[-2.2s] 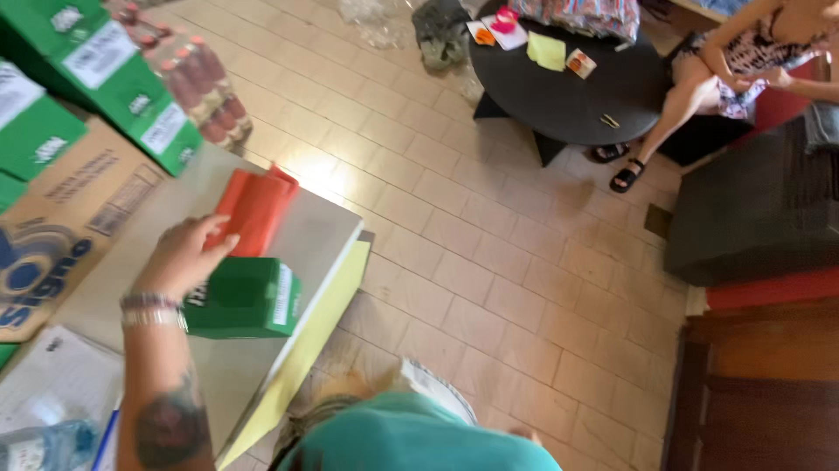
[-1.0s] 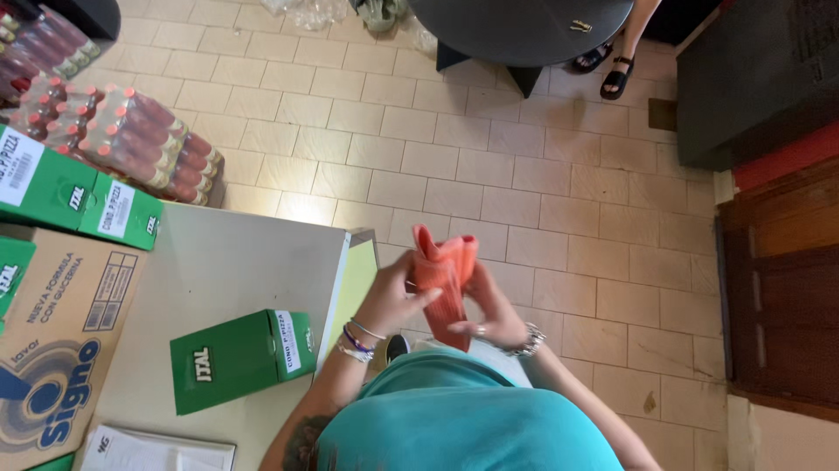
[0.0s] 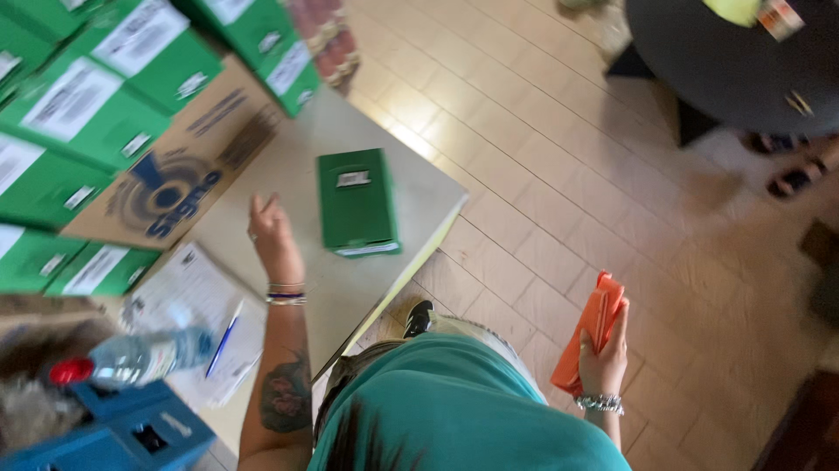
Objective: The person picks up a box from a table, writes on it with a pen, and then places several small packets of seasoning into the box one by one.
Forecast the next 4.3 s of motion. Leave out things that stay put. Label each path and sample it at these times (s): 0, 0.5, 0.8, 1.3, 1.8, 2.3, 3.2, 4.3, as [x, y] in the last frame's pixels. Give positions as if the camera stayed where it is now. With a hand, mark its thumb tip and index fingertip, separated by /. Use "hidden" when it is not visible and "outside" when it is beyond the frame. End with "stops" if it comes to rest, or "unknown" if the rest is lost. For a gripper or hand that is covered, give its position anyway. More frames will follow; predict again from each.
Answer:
folded orange cloth: [591, 332] [440, 227] [427, 209] [396, 117] [341, 224] [445, 176] [368, 268] [398, 117]
green ITAL pizza seasoning box: [358, 200] [357, 199] [342, 199] [346, 198] [351, 189] [346, 197] [239, 222] [264, 250]
left hand: [280, 216]/[269, 199] [390, 241]/[322, 219] [364, 254]/[273, 230] [363, 250]/[276, 227] [369, 253]/[282, 235] [361, 254]/[284, 227] [192, 310]/[154, 296] [257, 290]/[183, 274]
right hand: [585, 335]/[628, 306] [467, 256]/[437, 240] [438, 240]/[408, 224] [399, 158]/[373, 147] [352, 240]/[322, 231] [456, 193]/[460, 174] [377, 275]/[352, 269] [390, 154]/[379, 107]

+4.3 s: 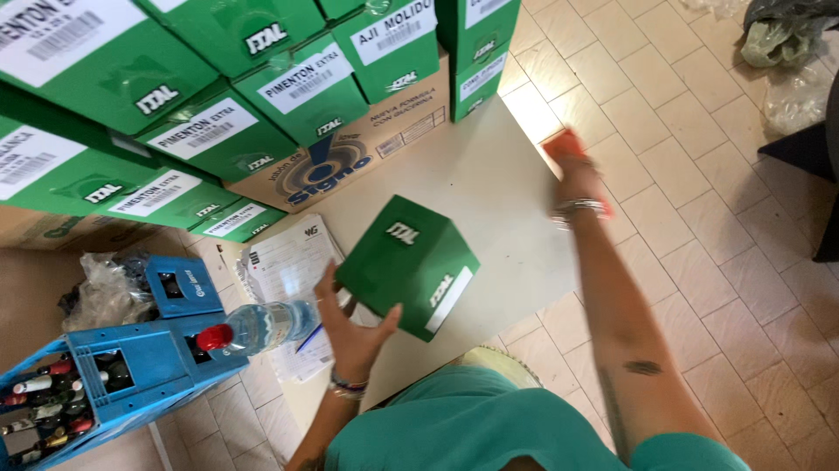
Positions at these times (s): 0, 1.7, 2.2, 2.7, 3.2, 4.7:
folded orange cloth: [572, 160] [338, 371] [349, 370] [332, 384] [334, 398] hidden
green ITAL pizza seasoning box: [408, 266] [463, 241] [463, 241] [463, 241] [454, 235] [667, 470]
blue pen with white cap: [311, 338] [311, 338] [315, 331] [466, 358] outside outside
left hand: [399, 312]/[334, 269] outside/[323, 454] [198, 468]/[215, 463] [356, 407]/[347, 375] [486, 289]/[403, 271] outside
right hand: [548, 196]/[556, 143] [347, 416]/[338, 407] [355, 303]/[352, 295] [484, 370]/[490, 350] [611, 468]/[633, 457] [733, 469]/[728, 460]

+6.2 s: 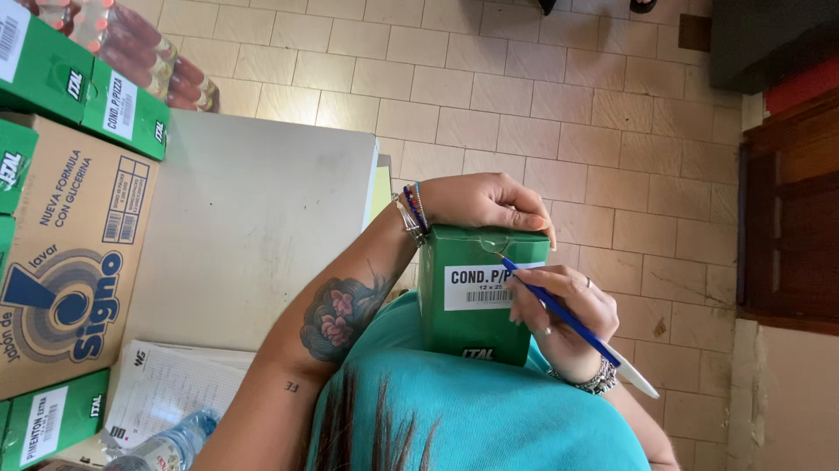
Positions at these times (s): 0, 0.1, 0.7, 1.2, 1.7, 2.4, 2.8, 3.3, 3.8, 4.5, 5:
green ITAL pizza seasoning box: [482, 293] [485, 297] [493, 307] [487, 303] [481, 303] [475, 300] [470, 299] [468, 290] [472, 285] [469, 285] [466, 291]
blue pen with white cap: [577, 326] [604, 332] [596, 384] [583, 382] [535, 377] [515, 370] [514, 370] [604, 335] [640, 227] [589, 205] [553, 194]
left hand: [546, 235]/[537, 254] [553, 241]/[545, 259] [572, 266]/[567, 280] [563, 261]/[556, 275] [554, 262]/[547, 271] [555, 259]/[539, 265] [548, 259]/[535, 268] [543, 264]/[531, 275] [534, 250]/[539, 259] [520, 250]/[519, 263] [502, 238]/[510, 252]
right hand: [525, 299]/[523, 283] [524, 297]/[526, 287] [541, 318]/[545, 315] [529, 316]/[536, 312] [508, 311]/[507, 316] [501, 304]/[503, 311] [493, 307]/[494, 309] [514, 296]/[521, 294] [538, 261]/[532, 260] [510, 257]/[512, 255] [499, 253]/[499, 250]

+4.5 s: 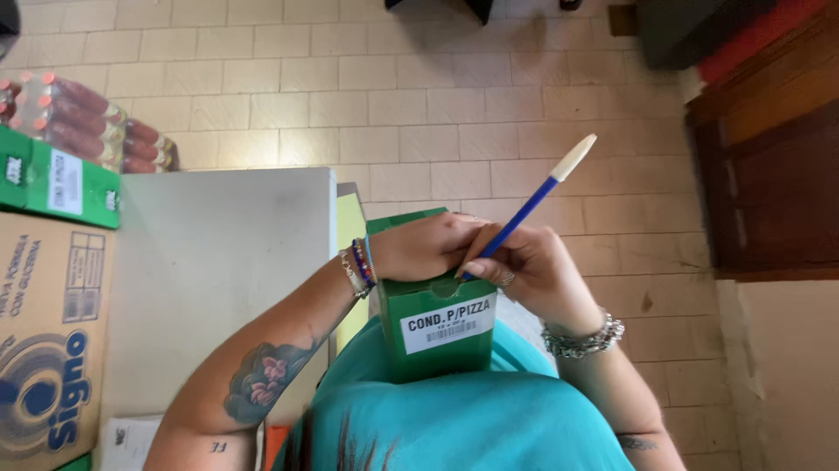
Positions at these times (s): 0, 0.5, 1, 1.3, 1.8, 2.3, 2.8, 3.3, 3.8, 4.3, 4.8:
green ITAL pizza seasoning box: [434, 304] [436, 310] [452, 302] [461, 309] [456, 309] [452, 310] [449, 302] [450, 304] [450, 308] [437, 307] [432, 294]
blue pen with white cap: [527, 209] [495, 204] [585, 196] [526, 207] [504, 209] [479, 212] [571, 322] [519, 322] [511, 323] [498, 338] [489, 336]
left hand: [475, 262]/[477, 273] [460, 252]/[469, 264] [501, 256]/[492, 263] [512, 270]/[500, 282] [502, 276]/[492, 281] [491, 271]/[492, 273] [507, 255]/[508, 263] [506, 243]/[495, 256] [507, 248]/[492, 260] [507, 254]/[492, 264] [446, 215]/[442, 218]
right hand: [464, 270]/[466, 268] [455, 268]/[455, 265] [507, 249]/[502, 247] [479, 285]/[473, 280] [462, 287]/[461, 285] [446, 279]/[445, 280] [520, 283]/[513, 263] [486, 293]/[482, 270] [483, 287]/[476, 273] [478, 299]/[467, 286] [471, 300]/[467, 286]

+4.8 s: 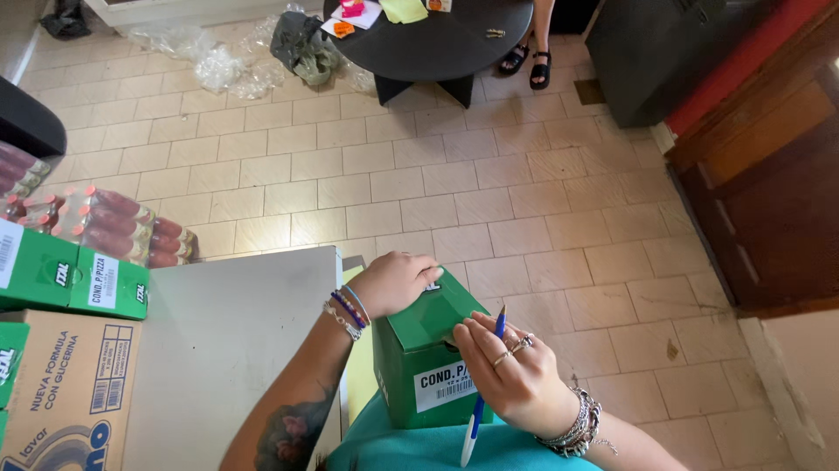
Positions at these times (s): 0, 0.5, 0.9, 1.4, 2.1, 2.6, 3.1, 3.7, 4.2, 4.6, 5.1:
green ITAL pizza seasoning box: [430, 351] [417, 347] [431, 349] [418, 336] [288, 336] [276, 347] [280, 336] [285, 337] [282, 349] [293, 334] [265, 352]
blue pen with white cap: [484, 386] [474, 378] [505, 371] [488, 281] [367, 325] [331, 342] [326, 305] [327, 301] [318, 337] [330, 324] [357, 417]
left hand: [438, 276]/[436, 279] [426, 273]/[413, 285] [425, 281]/[405, 256] [377, 303]/[387, 259] [213, 318]/[237, 325] [221, 322]/[188, 327] [219, 313]/[214, 316] [247, 348]/[249, 372] [237, 387]/[248, 395] [265, 359]/[282, 376] [358, 450]/[369, 450]
right hand: [464, 352]/[458, 339] [450, 349]/[449, 335] [466, 374]/[456, 355] [450, 256]/[459, 264] [347, 352]/[332, 306] [318, 346]/[332, 342] [331, 315]/[310, 298] [334, 311]/[324, 293] [323, 332]/[315, 323] [332, 323]/[321, 318] [348, 377]/[362, 371]

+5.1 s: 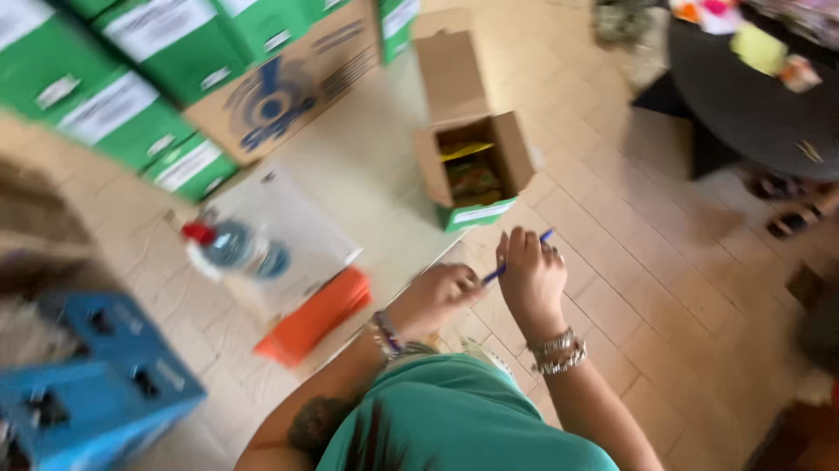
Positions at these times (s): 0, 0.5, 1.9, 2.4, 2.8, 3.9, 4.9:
blue pen with white cap: [505, 267] [328, 245] [318, 234] [318, 234] [318, 234] [318, 234] hidden
yellow seasoning packet: [471, 167] [471, 167] [545, 173] [610, 191] [599, 219] [399, 170] [399, 170]
yellow seasoning packet: hidden hidden hidden [482, 169] [482, 169] [482, 169] [376, 94]
left hand: [486, 283]/[476, 292] [342, 276]/[327, 280] [545, 111]/[539, 117] [641, 185]/[593, 187] [637, 215]/[587, 234] [404, 148]/[385, 158] [350, 108]/[345, 118]
right hand: [509, 241]/[520, 249] [448, 379]/[448, 367] [581, 196]/[571, 179] [600, 206]/[606, 201] [629, 246]/[620, 242] [634, 297]/[619, 295] [581, 286]/[571, 285]

